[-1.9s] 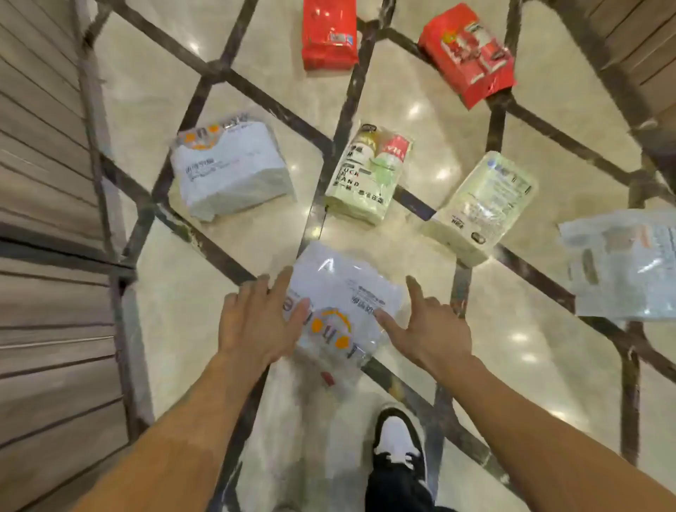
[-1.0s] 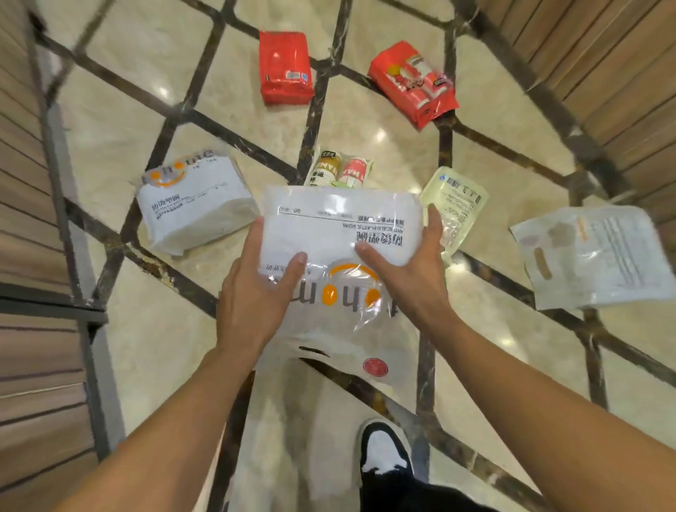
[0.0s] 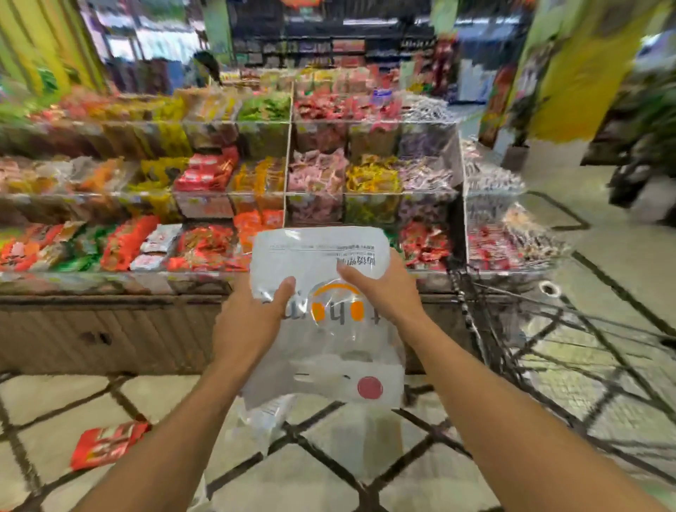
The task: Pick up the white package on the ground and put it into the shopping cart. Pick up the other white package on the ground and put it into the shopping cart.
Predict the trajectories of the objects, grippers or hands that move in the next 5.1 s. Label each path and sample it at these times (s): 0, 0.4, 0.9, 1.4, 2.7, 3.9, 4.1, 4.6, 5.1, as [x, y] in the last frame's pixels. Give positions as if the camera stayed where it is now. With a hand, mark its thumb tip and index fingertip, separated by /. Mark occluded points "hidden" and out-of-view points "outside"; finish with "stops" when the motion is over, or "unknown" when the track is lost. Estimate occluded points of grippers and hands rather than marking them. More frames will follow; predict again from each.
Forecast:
white tohome plastic bowl package: [325, 315] [590, 291] outside [619, 338] [546, 401] stops
left hand: [288, 278]/[266, 276] [560, 249]/[510, 253] [674, 279]/[621, 281] [599, 320]/[562, 318] [541, 337]/[520, 331] [253, 511]/outside [159, 461]/[70, 483] [141, 374]/[110, 384] [193, 366]/[180, 371]
right hand: [336, 265]/[359, 249] [609, 248]/[616, 240] outside [624, 321]/[635, 313] [565, 335]/[561, 335] [330, 363]/[290, 310] [239, 359]/[221, 315] [204, 326]/[201, 301] [231, 352]/[234, 335]

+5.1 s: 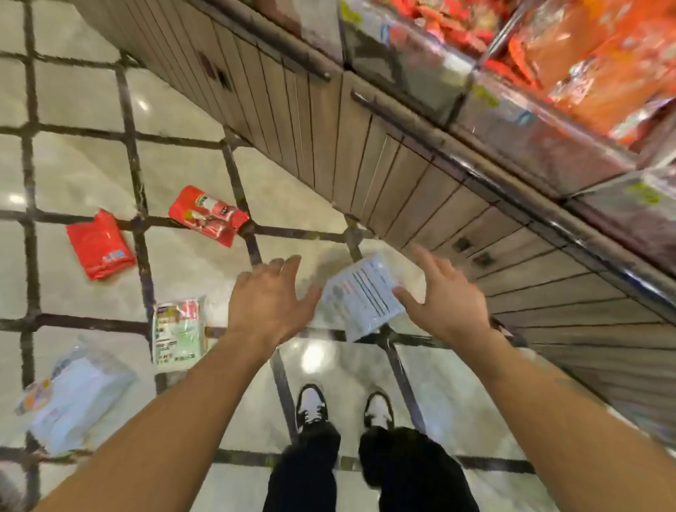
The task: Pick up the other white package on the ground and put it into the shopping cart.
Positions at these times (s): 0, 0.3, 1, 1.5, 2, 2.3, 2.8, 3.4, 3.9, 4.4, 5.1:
white tohome plastic bowl package: [361, 297] [361, 297] [371, 294] [473, 247] hidden hidden hidden hidden hidden hidden outside
left hand: [320, 279]/[295, 258] [360, 282]/[344, 271] [362, 272]/[354, 256] [473, 188]/[452, 142] unknown
right hand: [397, 284]/[417, 242] [389, 295]/[409, 278] [388, 280]/[420, 283] [546, 204]/[614, 210] unknown

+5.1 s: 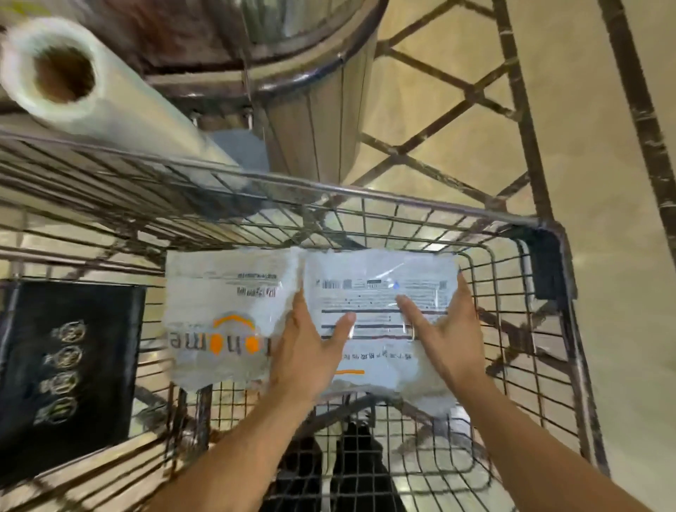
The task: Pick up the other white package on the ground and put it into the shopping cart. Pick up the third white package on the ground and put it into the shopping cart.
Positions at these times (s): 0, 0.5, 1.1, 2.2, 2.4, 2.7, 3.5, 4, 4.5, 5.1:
white tohome plastic bowl package: [380, 325] [380, 317] [367, 341] stops
left hand: [349, 310]/[294, 287] [347, 289]/[303, 271] unknown
right hand: [400, 297]/[435, 277] [396, 280]/[460, 252] unknown

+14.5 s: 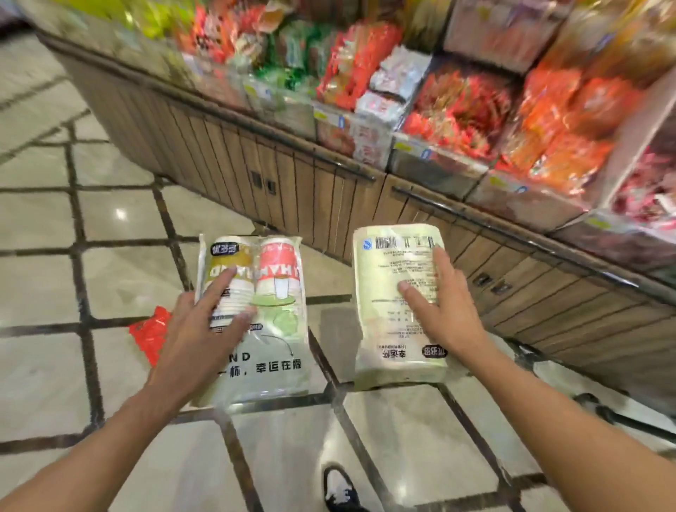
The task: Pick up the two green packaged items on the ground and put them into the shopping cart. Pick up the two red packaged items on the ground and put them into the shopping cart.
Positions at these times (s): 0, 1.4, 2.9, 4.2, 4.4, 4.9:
light green paper cup pack: [254, 320] hidden outside outside outside outside
light green paper cup pack: [401, 304] hidden outside outside outside outside

